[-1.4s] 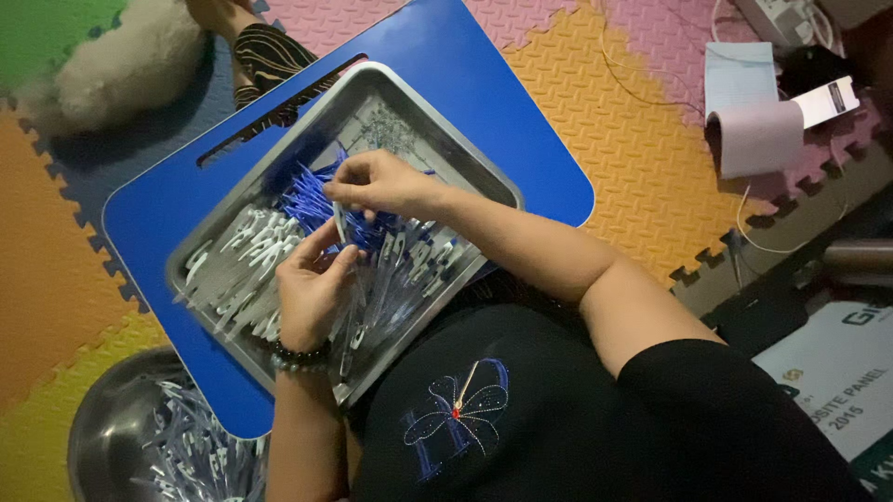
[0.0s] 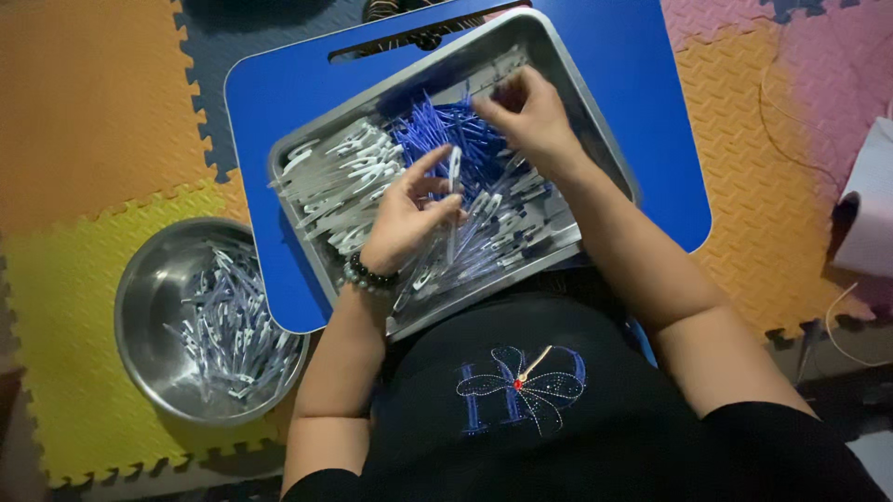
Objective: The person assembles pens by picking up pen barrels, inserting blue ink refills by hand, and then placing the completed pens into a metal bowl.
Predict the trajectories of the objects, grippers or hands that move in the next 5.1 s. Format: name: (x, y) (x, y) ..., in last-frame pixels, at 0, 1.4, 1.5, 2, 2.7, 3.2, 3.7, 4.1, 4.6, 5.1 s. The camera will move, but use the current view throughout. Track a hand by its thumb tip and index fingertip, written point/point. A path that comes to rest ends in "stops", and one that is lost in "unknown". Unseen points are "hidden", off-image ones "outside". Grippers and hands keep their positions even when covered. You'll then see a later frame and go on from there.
rectangular metal tray: (449, 174) (449, 174) (449, 174) (449, 174) (449, 174) (469, 165) (466, 172) stops
clear pen barrel with white clip: (453, 199) (410, 199) (407, 184) hidden hidden hidden hidden hidden hidden hidden
blue ink refill: hidden (472, 117) (511, 64) hidden hidden hidden (515, 30) (492, 92) (475, 111) (478, 118)
left hand: (459, 200)/(449, 144) (420, 172)/(426, 163) (414, 179)/(393, 126) (371, 193)/(363, 170) (464, 251)/(458, 239) (407, 277)/(395, 271) (390, 243)/(388, 235) (422, 130)/(427, 128) (452, 167)/(430, 118) (452, 164)/(426, 117)
right hand: (471, 102)/(497, 98) (470, 109)/(462, 119) (497, 68)/(485, 71) (507, 91)/(508, 92) (494, 144)/(502, 143) (494, 160)/(492, 159) (489, 74)/(493, 76) (458, 121)/(456, 116) (442, 139)/(444, 129) (440, 153)/(450, 133)

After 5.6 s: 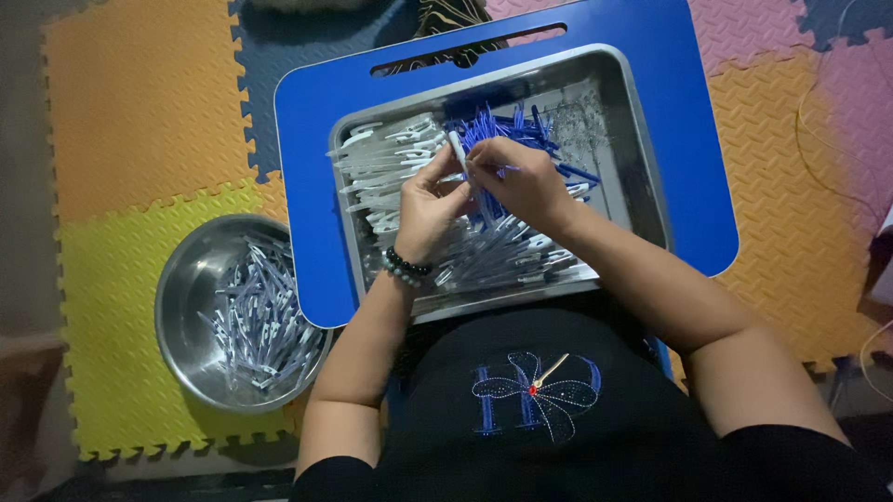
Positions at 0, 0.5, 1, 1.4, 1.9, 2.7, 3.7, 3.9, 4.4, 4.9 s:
clear pen barrel with white clip: (470, 176) (463, 174) (493, 205) (489, 222) (478, 217) (443, 207) (414, 207) (416, 220) hidden hidden
clear pen barrel with white clip: hidden hidden hidden hidden hidden hidden hidden hidden (475, 225) (491, 185)
blue ink refill: hidden hidden hidden hidden hidden (504, 146) (617, 44) (614, 39) (579, 71) (545, 101)
left hand: (479, 179)/(454, 136) (470, 176)/(447, 133) (501, 209)/(493, 163) (493, 226)/(494, 174) (486, 195)/(487, 163) (465, 178)/(474, 173) (465, 255)/(456, 256) (464, 274)/(448, 268) (459, 234)/(461, 233) (482, 175)/(474, 148)
right hand: (468, 166)/(471, 163) (494, 177)/(488, 119) (493, 142)/(501, 151) (557, 82)/(549, 89) (485, 152)/(484, 163) (511, 122)/(504, 134) (600, 50)/(596, 57) (599, 53)/(584, 68) (545, 92)/(543, 91) (504, 137)/(505, 130)

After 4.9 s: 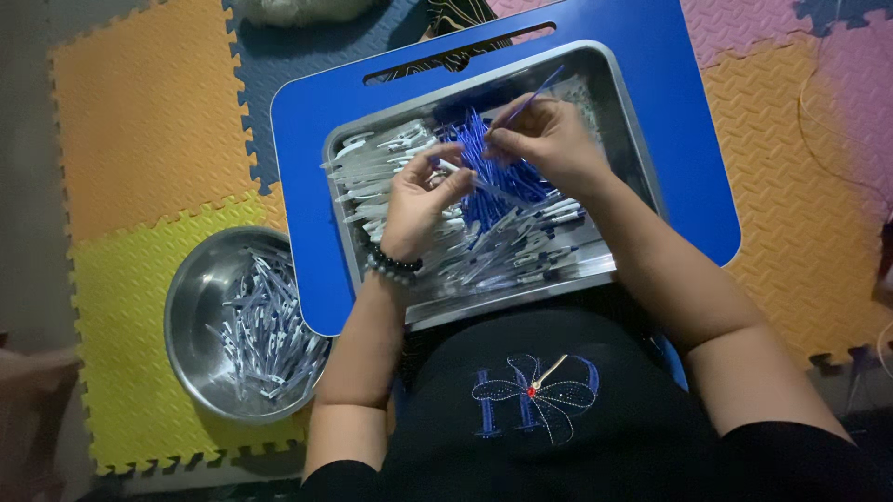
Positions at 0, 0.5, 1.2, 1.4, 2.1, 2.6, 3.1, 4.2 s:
clear pen barrel with white clip: (481, 185) (460, 183) (459, 182) (459, 181) (456, 176) (475, 192) (481, 214) (435, 212)
blue ink refill: (530, 100) (504, 131) (499, 139) (500, 140) (492, 143) hidden hidden hidden
left hand: (472, 177)/(463, 149) (448, 162)/(444, 140) (464, 179)/(449, 134) (465, 178)/(448, 131) (461, 177)/(440, 136) (474, 195)/(469, 156) (485, 215)/(492, 179) (448, 184)/(459, 172)
right hand: (492, 138)/(493, 131) (464, 165)/(471, 150) (466, 165)/(470, 150) (460, 167)/(470, 154) (464, 160)/(466, 114) (481, 133)/(483, 140) (553, 61)/(544, 69) (496, 120)/(482, 123)

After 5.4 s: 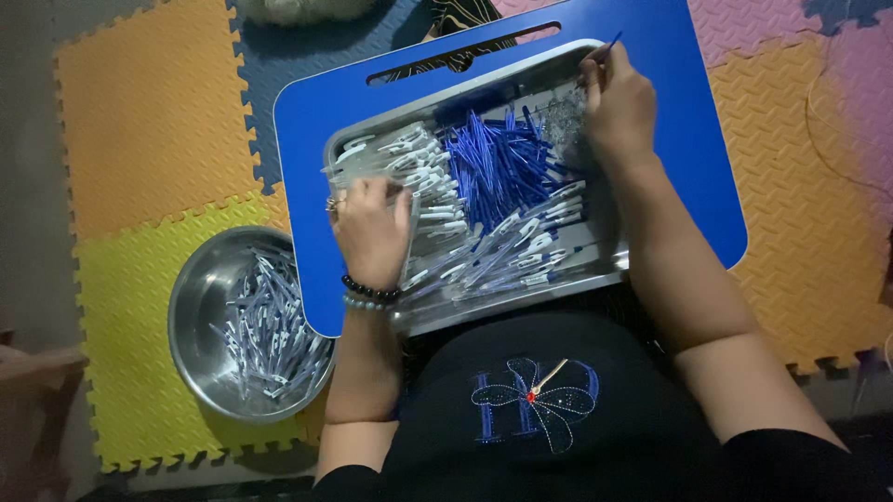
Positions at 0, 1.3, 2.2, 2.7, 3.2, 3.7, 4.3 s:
clear pen barrel with white clip: hidden (492, 193) (467, 173) (468, 173) (457, 169) (492, 200) (485, 201)
blue ink refill: (607, 52) (570, 80) (512, 139) (511, 147) (516, 115) hidden hidden
left hand: (408, 193)/(396, 186) (491, 205)/(496, 181) (475, 179)/(461, 142) (472, 179)/(457, 145) (463, 176)/(452, 141) (496, 204)/(490, 167) (487, 203)/(473, 150)
right hand: (588, 62)/(590, 61) (522, 107)/(531, 97) (472, 168)/(477, 150) (467, 164)/(476, 155) (480, 164)/(488, 88) (490, 136)/(499, 148) (518, 118)/(512, 117)

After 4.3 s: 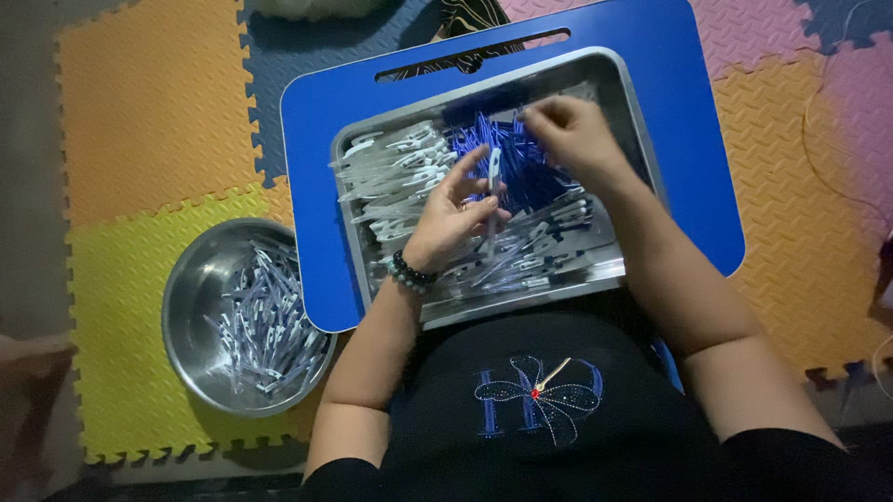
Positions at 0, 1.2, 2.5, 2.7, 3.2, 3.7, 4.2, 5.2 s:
clear pen barrel with white clip: (493, 199) (456, 199) hidden hidden hidden hidden hidden hidden
blue ink refill: hidden (502, 142) (620, 55) (621, 57) (580, 82) (525, 132) (519, 141) hidden
left hand: (495, 201)/(483, 148) (465, 168)/(472, 163) (481, 192)/(489, 182) (519, 256)/(507, 250) (484, 190)/(480, 156) (485, 181)/(475, 143) stops
right hand: (528, 118)/(522, 118) (505, 127)/(491, 132) (594, 61)/(591, 66) (590, 63)/(590, 66) (536, 105)/(547, 95) (477, 163)/(489, 147) (475, 161)/(490, 150) (503, 151)/(496, 119)

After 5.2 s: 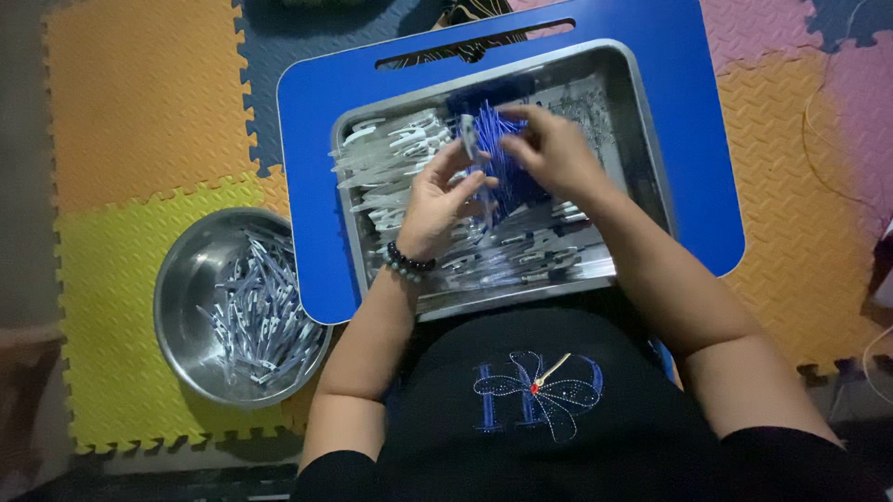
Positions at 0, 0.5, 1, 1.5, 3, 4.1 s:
clear pen barrel with white clip: (477, 167) (503, 196) (492, 194) (490, 207) hidden hidden
blue ink refill: hidden hidden hidden (545, 90) (576, 75) (565, 66)
left hand: (482, 177)/(473, 135) (503, 208)/(508, 167) (494, 205)/(497, 169) (495, 198)/(493, 152) (405, 184)/(410, 171) (422, 257)/(431, 259)
right hand: (507, 145)/(500, 112) (525, 116)/(517, 120) (547, 99)/(540, 104) (543, 93)/(535, 102) (581, 95)/(582, 84) (551, 90)/(561, 97)

